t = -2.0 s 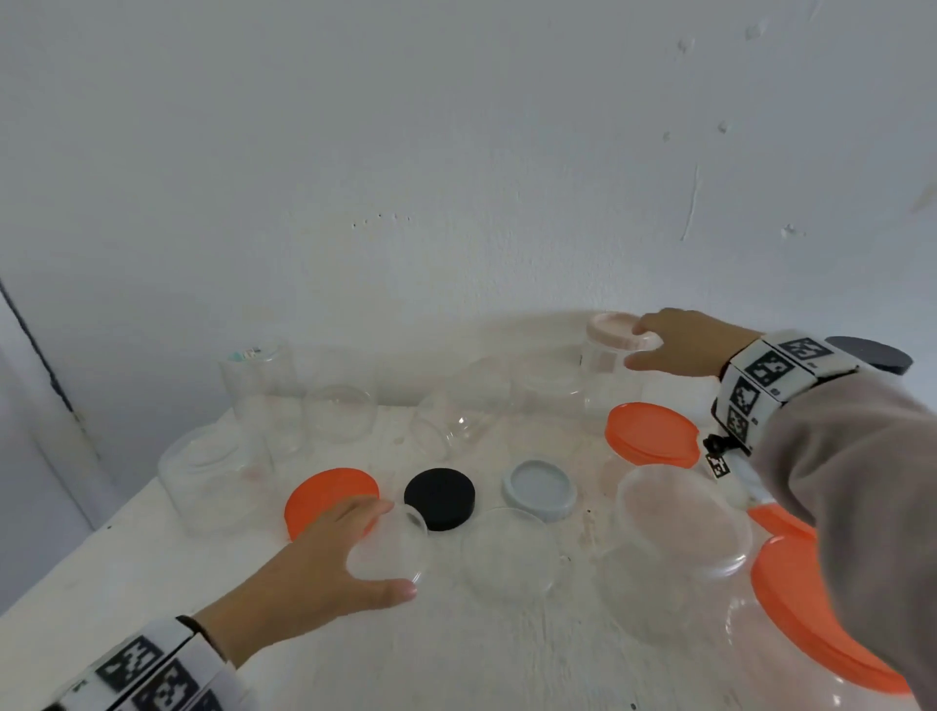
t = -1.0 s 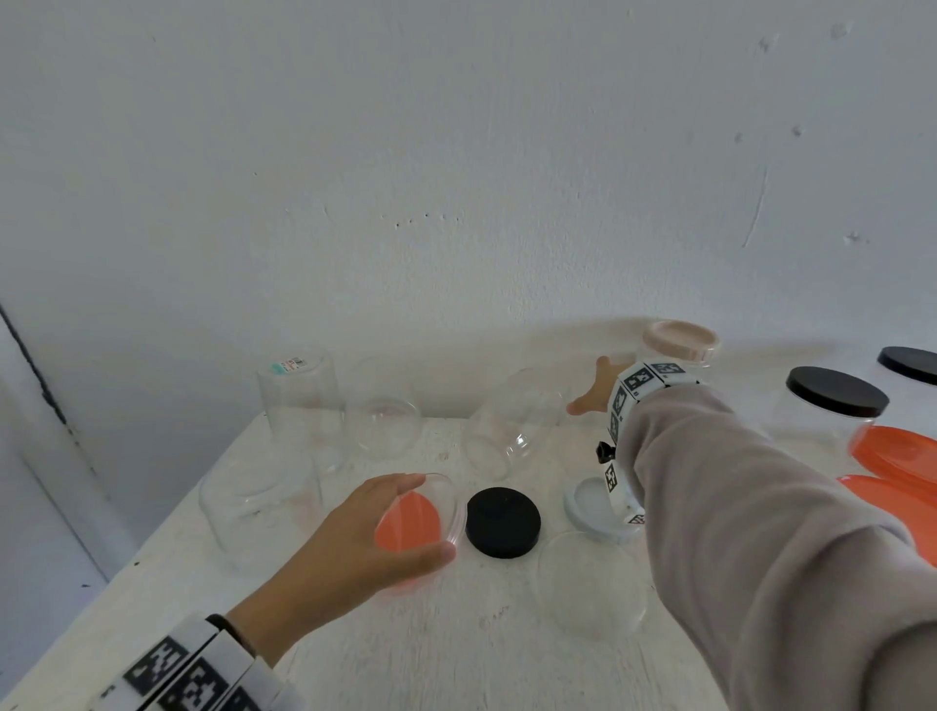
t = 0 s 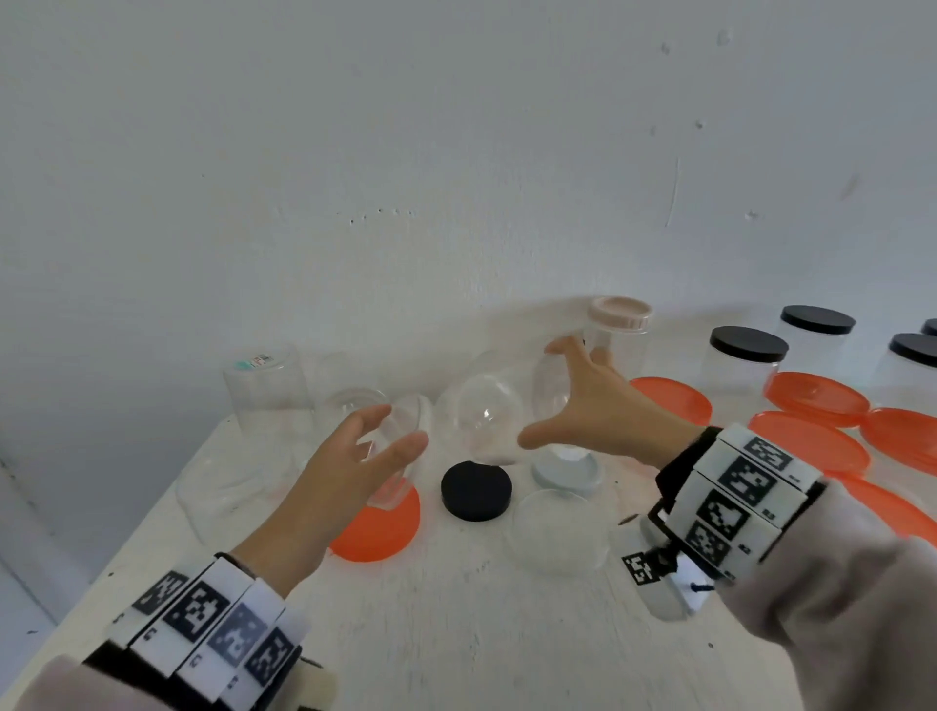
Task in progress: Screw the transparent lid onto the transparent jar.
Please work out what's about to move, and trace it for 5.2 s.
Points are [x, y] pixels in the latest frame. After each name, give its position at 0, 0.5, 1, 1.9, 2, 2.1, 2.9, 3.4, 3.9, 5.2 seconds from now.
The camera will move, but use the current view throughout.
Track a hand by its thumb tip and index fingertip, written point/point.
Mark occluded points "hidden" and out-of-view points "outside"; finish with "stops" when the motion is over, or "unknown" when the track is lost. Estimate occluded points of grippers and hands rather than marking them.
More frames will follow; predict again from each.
transparent lid: [398, 437] [388, 430] [390, 424] [429, 437] [436, 439] [442, 444] [480, 487] [465, 488] [459, 488] [458, 494]
plain transparent jar: [508, 406] [478, 499] [460, 513] [475, 535] [476, 539] [472, 547] [464, 555] stops
left hand: [419, 431]/[395, 395] [408, 415]/[385, 387] [411, 398]/[386, 370] [461, 433]/[421, 374] [468, 444]/[431, 379] [475, 459]/[440, 386] [518, 525]/[486, 420] [475, 553]/[441, 411] [473, 571]/[463, 464] [472, 571]/[465, 464]
right hand: [514, 443]/[538, 353] [492, 483]/[516, 481] [476, 525]/[481, 526] [489, 623]/[498, 501] [486, 617]/[497, 505] [483, 610]/[493, 500] [471, 594]/[477, 477] [489, 553]/[491, 434] [436, 543]/[417, 440] [442, 559]/[410, 455]

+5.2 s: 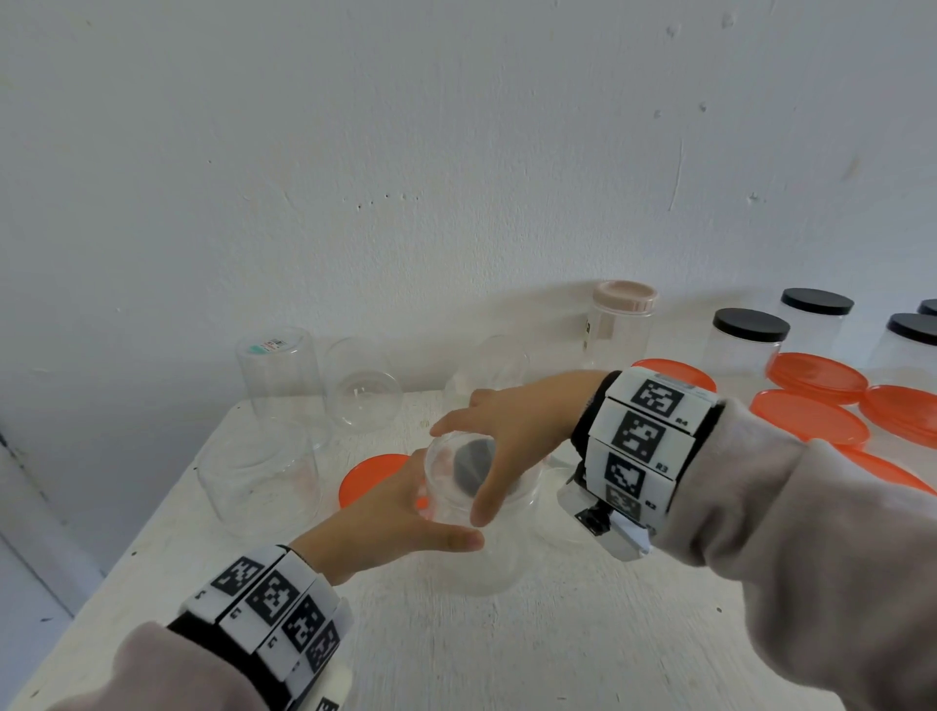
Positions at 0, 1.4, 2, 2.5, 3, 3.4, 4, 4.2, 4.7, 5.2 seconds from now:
transparent lid: [476, 468] [479, 465] [478, 465] [476, 469] [477, 469] [477, 468] [484, 468] [488, 468] [543, 405] [576, 344]
plain transparent jar: [479, 531] [481, 529] [480, 529] [479, 531] [480, 532] [479, 531] [484, 530] [487, 528] [534, 433] [571, 373]
orange lid: [375, 481] [375, 481] [375, 481] [375, 481] [375, 481] [375, 481] [375, 481] [408, 486] [408, 481] [415, 487]
left hand: [492, 539]/[482, 439] [493, 538]/[474, 442] [491, 538]/[474, 439] [492, 540]/[477, 444] [492, 541]/[472, 440] [491, 540]/[469, 439] [437, 550]/[458, 464] [434, 521]/[420, 453] [428, 527]/[403, 452] [444, 525]/[410, 461]
right hand: [464, 527]/[427, 432] [422, 499]/[444, 428] [441, 512]/[435, 421] [455, 518]/[429, 422] [443, 510]/[432, 425] [440, 507]/[434, 422] [453, 520]/[444, 423] [459, 526]/[450, 423] [519, 451]/[523, 341] [536, 371]/[574, 315]

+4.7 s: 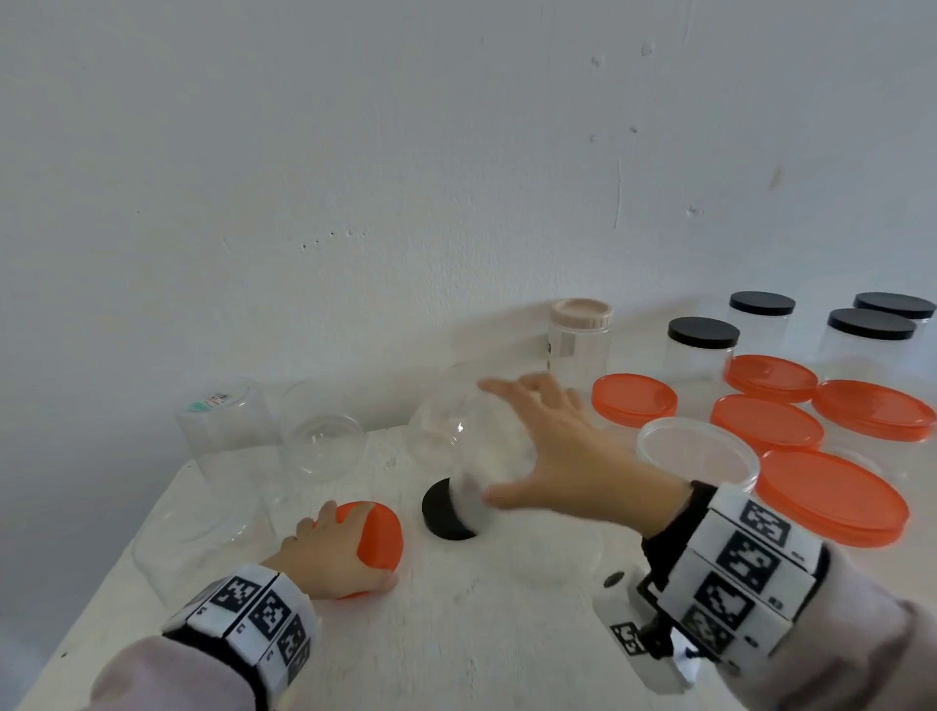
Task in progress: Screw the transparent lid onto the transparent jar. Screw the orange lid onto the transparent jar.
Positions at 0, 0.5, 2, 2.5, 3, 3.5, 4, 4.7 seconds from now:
transparent lid: [498, 447] [535, 370] stops
plain transparent jar: [492, 476] [531, 399] [531, 414] stops
orange lid: [366, 540] [370, 548] [63, 528] [53, 564] [125, 535] [217, 511] [257, 489] [293, 510]
short wide transparent jar: [205, 545] [205, 545] [213, 558] [228, 565] [300, 545] [382, 522] [396, 520] [376, 557]
left hand: [399, 579]/[369, 498] [414, 577]/[376, 508] [157, 485]/[144, 473] [115, 521]/[101, 498] [178, 496]/[153, 466] [263, 479]/[233, 448] [305, 456]/[268, 433] [363, 498]/[317, 440]
right hand: [481, 493]/[476, 376] [499, 399]/[532, 339] [190, 573]/[205, 483] [203, 606]/[230, 477] [303, 583]/[307, 456] [385, 570]/[379, 455] [383, 526]/[426, 479] [391, 612]/[409, 518]

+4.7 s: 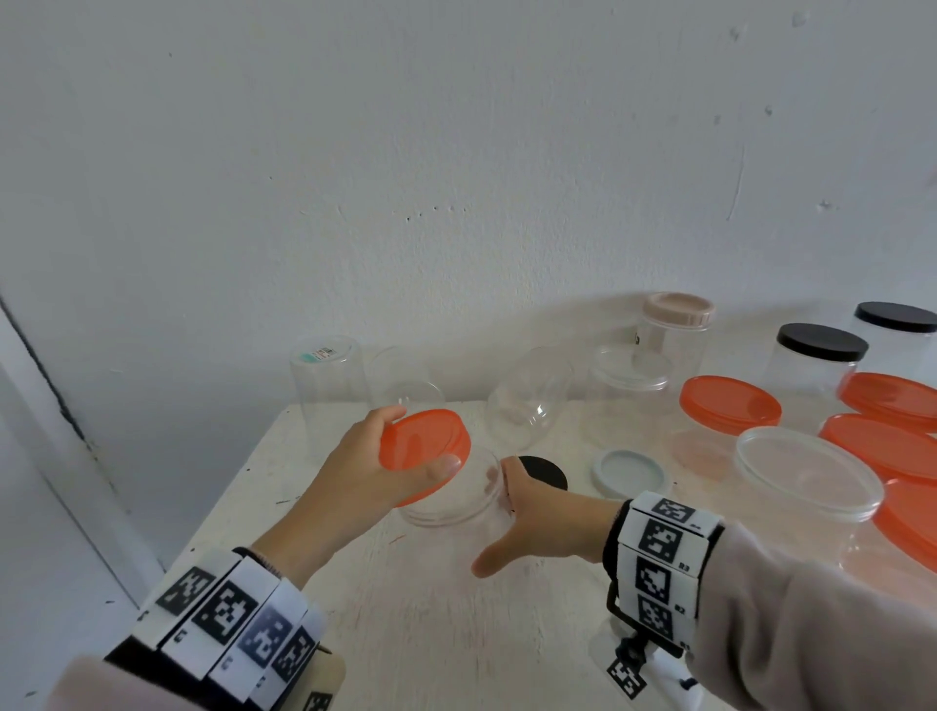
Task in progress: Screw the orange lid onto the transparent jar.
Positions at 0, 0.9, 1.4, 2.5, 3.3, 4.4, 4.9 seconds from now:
orange lid: [425, 450] [449, 496] [448, 505] [460, 503] [470, 504] stops
short wide transparent jar: [455, 516] [449, 552] [447, 557] [460, 555] [469, 558] stops
left hand: [461, 457]/[414, 399] [456, 574]/[408, 440] [445, 580]/[433, 465] [461, 570]/[441, 465] [468, 574]/[447, 470] stops
right hand: [469, 568]/[487, 487] [465, 546]/[451, 426] [454, 553]/[389, 468] [428, 541]/[409, 464] [450, 558]/[413, 457] [461, 554]/[422, 456] [455, 553]/[423, 456]

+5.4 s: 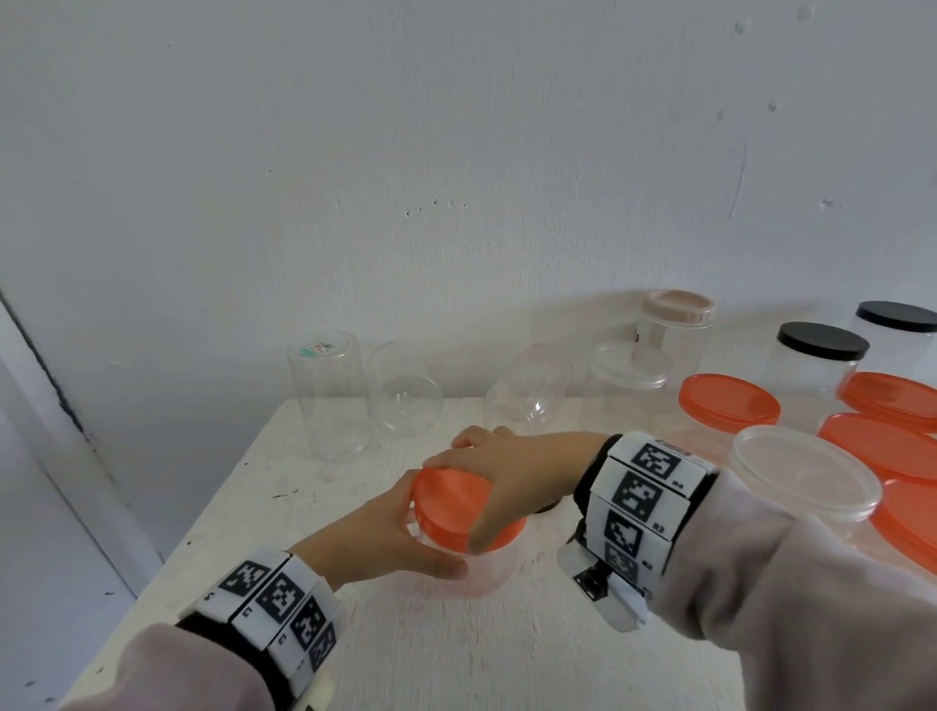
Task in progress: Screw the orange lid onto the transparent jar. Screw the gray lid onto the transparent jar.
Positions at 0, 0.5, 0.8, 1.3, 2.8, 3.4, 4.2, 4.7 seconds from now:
orange lid: [467, 506] [467, 506] [467, 504] [466, 503] [406, 437] [419, 435] stops
short wide transparent jar: [466, 559] [466, 559] [465, 558] [467, 559] [408, 489] stops
tall transparent jar with label: [527, 390] [527, 390] [527, 390] [527, 390] [546, 373] [588, 363] [784, 383] [760, 379]
gray lid: hidden hidden hidden [630, 465] [630, 465] [630, 465] [655, 471] [602, 406]
left hand: [469, 572]/[448, 468] [469, 569]/[448, 465] [468, 570]/[449, 470] [469, 571]/[450, 470] [415, 500]/[382, 417] [528, 459]/[523, 403] [664, 494]/[613, 444] [619, 397]/[563, 398]
right hand: [460, 547]/[419, 459] [460, 542]/[417, 457] [438, 546]/[426, 452] [435, 543]/[432, 450] [541, 416]/[496, 380] [571, 405]/[605, 313] [827, 412]/[812, 384] [802, 398]/[746, 398]

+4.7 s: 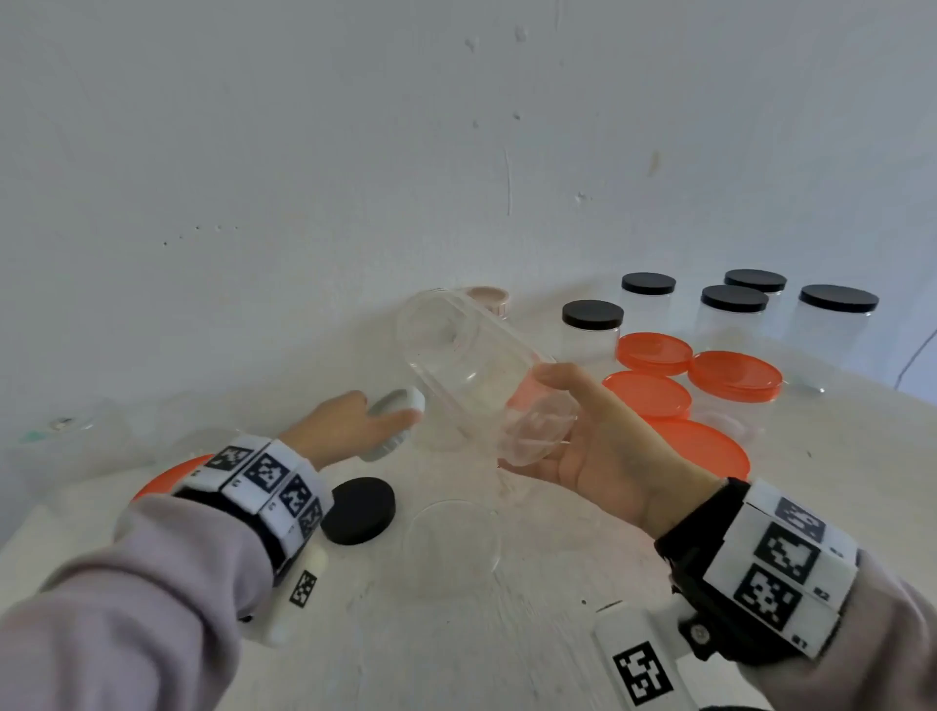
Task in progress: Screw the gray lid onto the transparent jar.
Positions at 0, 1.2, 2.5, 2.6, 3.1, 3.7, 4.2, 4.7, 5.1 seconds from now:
tall transparent jar with label: [483, 375] [303, 515] [324, 516] [326, 534] [332, 547] [313, 562] [321, 557] stops
gray lid: [392, 421] [172, 409] [232, 417] [244, 427] [296, 462] [275, 481] [269, 480] [263, 483] [260, 488]
left hand: [419, 404]/[377, 415] [219, 376]/[188, 354] [275, 394]/[243, 360] [301, 406]/[260, 360] [348, 480]/[319, 391] [317, 559]/[281, 414] [339, 554]/[310, 449] stops
right hand: [527, 384]/[505, 387] [329, 633]/[347, 494] [340, 598]/[345, 489] [346, 615]/[345, 491] [330, 590]/[337, 459] [329, 522]/[340, 391] [291, 523]/[240, 435] [330, 524]/[230, 466] [256, 546]/[255, 458]

